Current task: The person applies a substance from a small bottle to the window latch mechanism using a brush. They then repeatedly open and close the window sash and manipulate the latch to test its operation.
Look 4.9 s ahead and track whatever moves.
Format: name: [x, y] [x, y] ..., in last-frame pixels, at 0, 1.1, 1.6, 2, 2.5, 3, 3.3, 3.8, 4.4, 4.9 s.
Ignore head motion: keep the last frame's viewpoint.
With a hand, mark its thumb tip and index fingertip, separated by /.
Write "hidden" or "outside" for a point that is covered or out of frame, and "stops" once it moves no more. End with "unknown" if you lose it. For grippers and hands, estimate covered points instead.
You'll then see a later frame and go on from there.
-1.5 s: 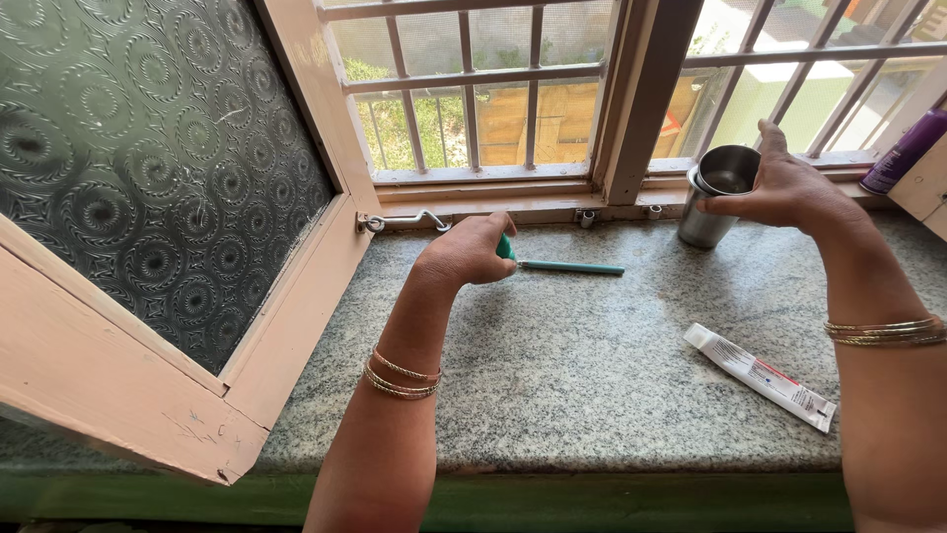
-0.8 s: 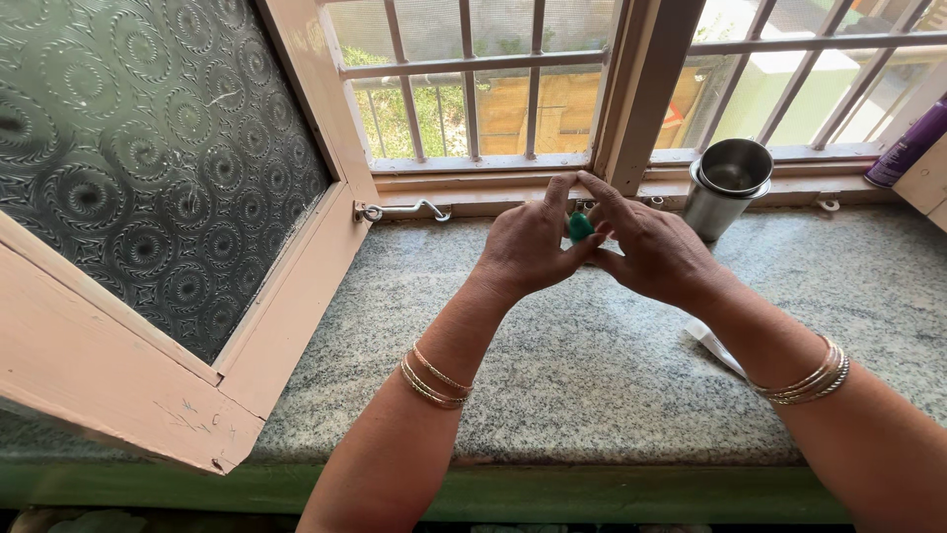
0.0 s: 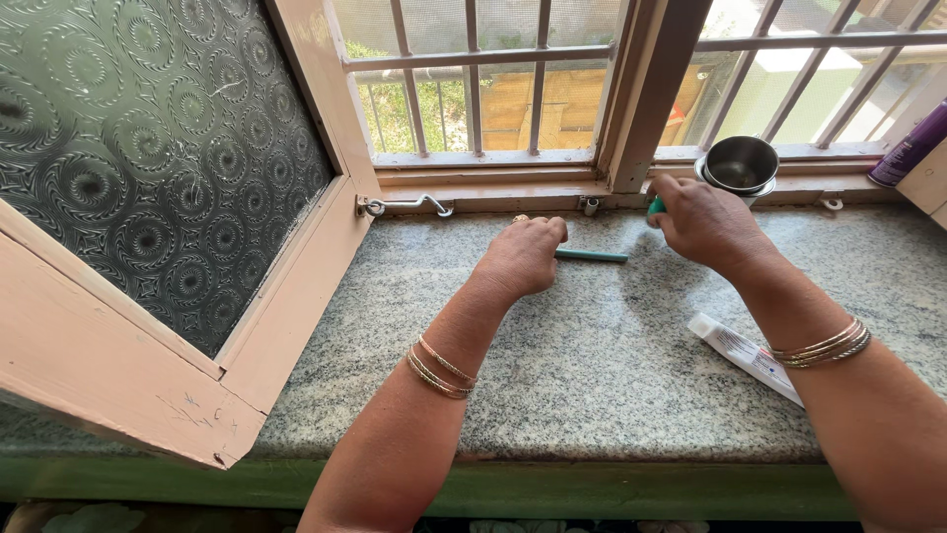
thin teal brush: [589, 255] [639, 210] [638, 200] [637, 206] [636, 205] [632, 205] [637, 190] [631, 173] [632, 182] [630, 191]
left hand: [545, 257]/[556, 239] [558, 236]/[546, 219] [560, 247]/[544, 220] [560, 249]/[544, 222] stops
right hand: [649, 216]/[661, 200] [650, 211]/[651, 204] [654, 195]/[652, 191] [656, 199]/[650, 195] [655, 200]/[650, 195] [652, 200]/[648, 195] [664, 182]/[670, 182] [646, 189]/[646, 177] [648, 197]/[644, 187] [642, 202]/[640, 195]

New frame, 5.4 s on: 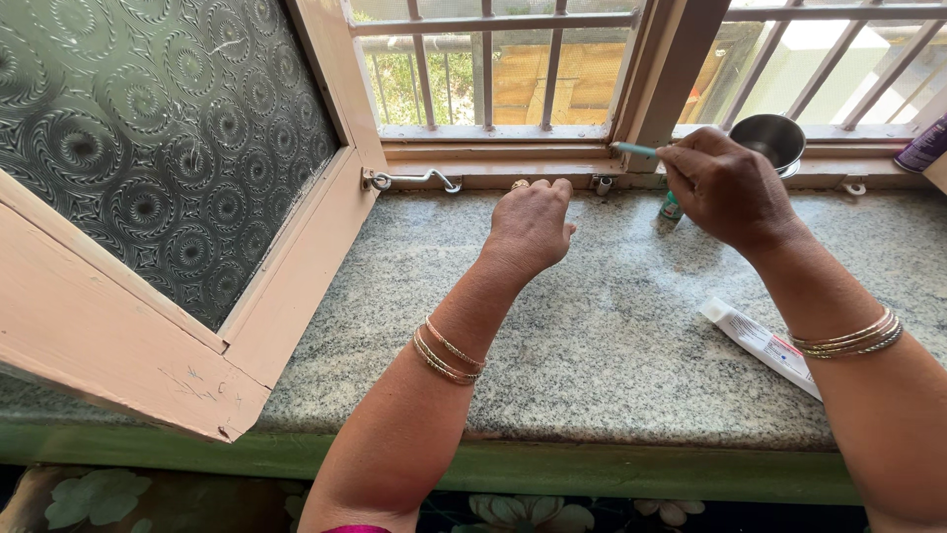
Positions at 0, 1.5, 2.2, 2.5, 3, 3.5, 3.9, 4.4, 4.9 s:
thin teal brush: [645, 151] [656, 174] [661, 174] [665, 158] [662, 160] [700, 153] [671, 164] [653, 163] [643, 167]
right hand: [665, 167]/[661, 157] [658, 169]/[667, 160] [666, 168]/[675, 163] [673, 154]/[681, 150] [664, 160]/[675, 152] [686, 148]/[701, 148] [671, 155]/[682, 152] [659, 163]/[672, 156] [652, 171]/[661, 162]

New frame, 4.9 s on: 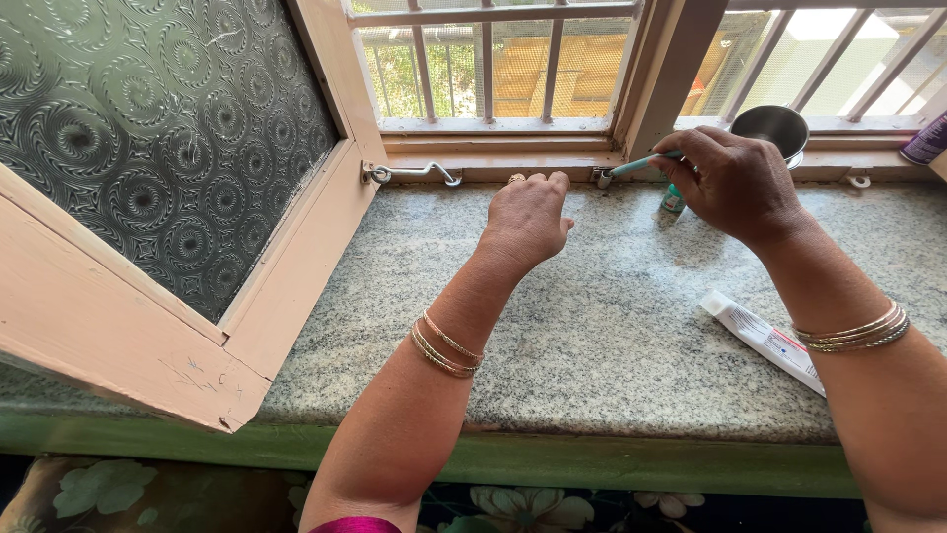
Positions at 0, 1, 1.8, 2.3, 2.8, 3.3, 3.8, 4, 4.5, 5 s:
thin teal brush: [645, 161] [671, 153] [641, 187] [625, 205] stops
window sash with patterned glass: [188, 161] [188, 161] [188, 161] [188, 161] [188, 161] [188, 161] [174, 145] [184, 148] [171, 158] [125, 115]
metal window stay hook: [419, 170] [419, 170] [419, 170] [419, 170] [430, 170] [427, 166] [419, 123] [420, 123] [384, 120] [354, 118]
left hand: [569, 227]/[553, 193] [568, 228]/[552, 193] [568, 234]/[546, 202] [437, 173]/[434, 168] [424, 168]/[424, 167] [423, 160]/[421, 167] [418, 133]/[419, 135] [431, 128]/[420, 133] [398, 123]/[393, 107] [379, 115]/[373, 99]
right hand: [654, 165]/[663, 156] [675, 143]/[692, 127] [641, 194]/[619, 170] [640, 201]/[619, 180] [634, 203]/[620, 191] [634, 203]/[623, 191] [636, 205]/[625, 193] [636, 203]/[624, 193] [626, 192]/[619, 175] [527, 188]/[535, 172]

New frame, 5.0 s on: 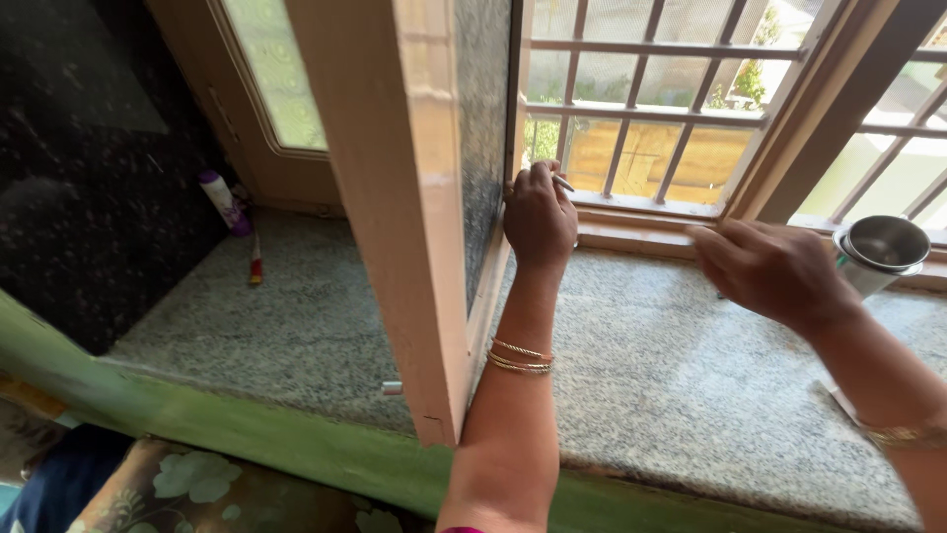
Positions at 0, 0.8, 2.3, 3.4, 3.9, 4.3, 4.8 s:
window sash with patterned glass: [451, 163] [476, 164] [476, 164] [476, 164] [476, 164] [476, 164] [613, 121]
metal window stay hook: [555, 179] [528, 211] [532, 220] [526, 222] [533, 216] [533, 216] hidden
left hand: [556, 178]/[553, 164] [628, 190]/[612, 164] [657, 171]/[653, 160] [660, 177]/[657, 165] [873, 389]/[905, 372] outside [638, 330]/[581, 260]
right hand: [695, 254]/[699, 241] [568, 209]/[559, 201] [537, 210]/[534, 206] [538, 217]/[536, 199] [590, 179]/[565, 185] [743, 99]/[682, 115] [832, 105]/[742, 118]

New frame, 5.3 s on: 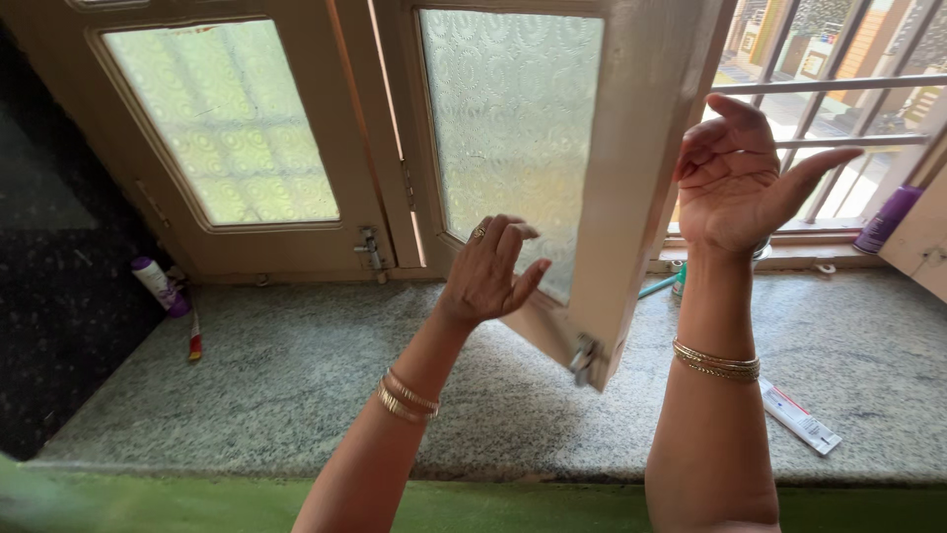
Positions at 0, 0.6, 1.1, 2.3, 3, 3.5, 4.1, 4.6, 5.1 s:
window sash with patterned glass: [525, 155] [545, 132] [549, 145] [547, 164] [545, 167] [543, 169] stops
metal sliding bolt latch: [583, 358] [583, 358] [631, 253] stops
left hand: [546, 262]/[531, 237] [549, 268]/[545, 228] [526, 259]/[551, 219] [516, 276]/[544, 226] [498, 252]/[529, 229] [494, 247]/[506, 224] [496, 250]/[507, 225] stops
right hand: [850, 162]/[711, 124] [663, 149]/[698, 107] [623, 247]/[652, 241] [647, 255]/[657, 252] [636, 266]/[651, 275] [630, 252]/[646, 268] [635, 249]/[650, 283] [631, 255]/[650, 276] [634, 250]/[651, 269]

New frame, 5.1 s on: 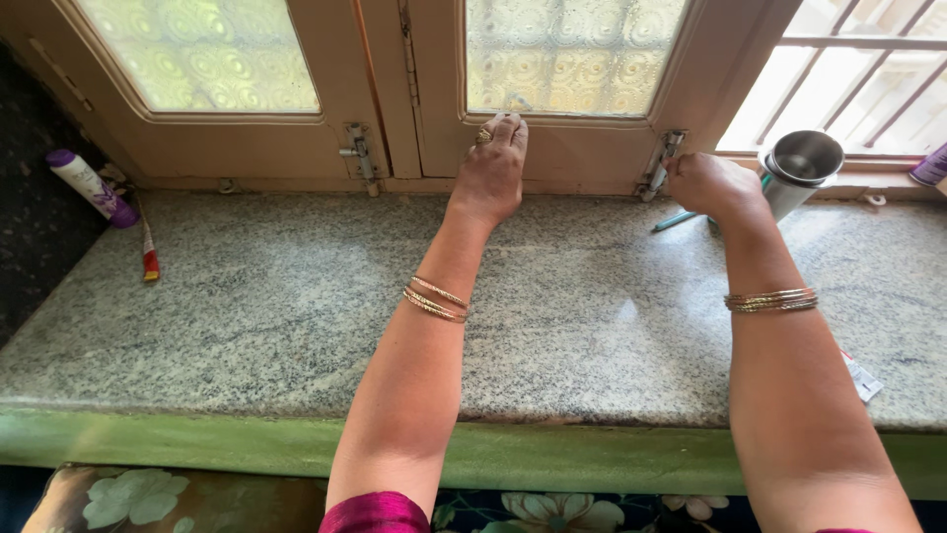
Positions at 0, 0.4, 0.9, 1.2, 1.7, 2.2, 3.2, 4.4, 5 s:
window sash with patterned glass: [568, 58] [567, 60] [566, 60] [566, 64] [566, 65] [567, 72] stops
right hand: [667, 159]/[682, 182] [661, 192]/[693, 182] [670, 171]/[706, 120] [670, 177]/[692, 138] [678, 175]/[684, 142] [673, 139]/[665, 124] [658, 154]/[694, 181] [678, 185]/[686, 191] [664, 145]/[666, 190]

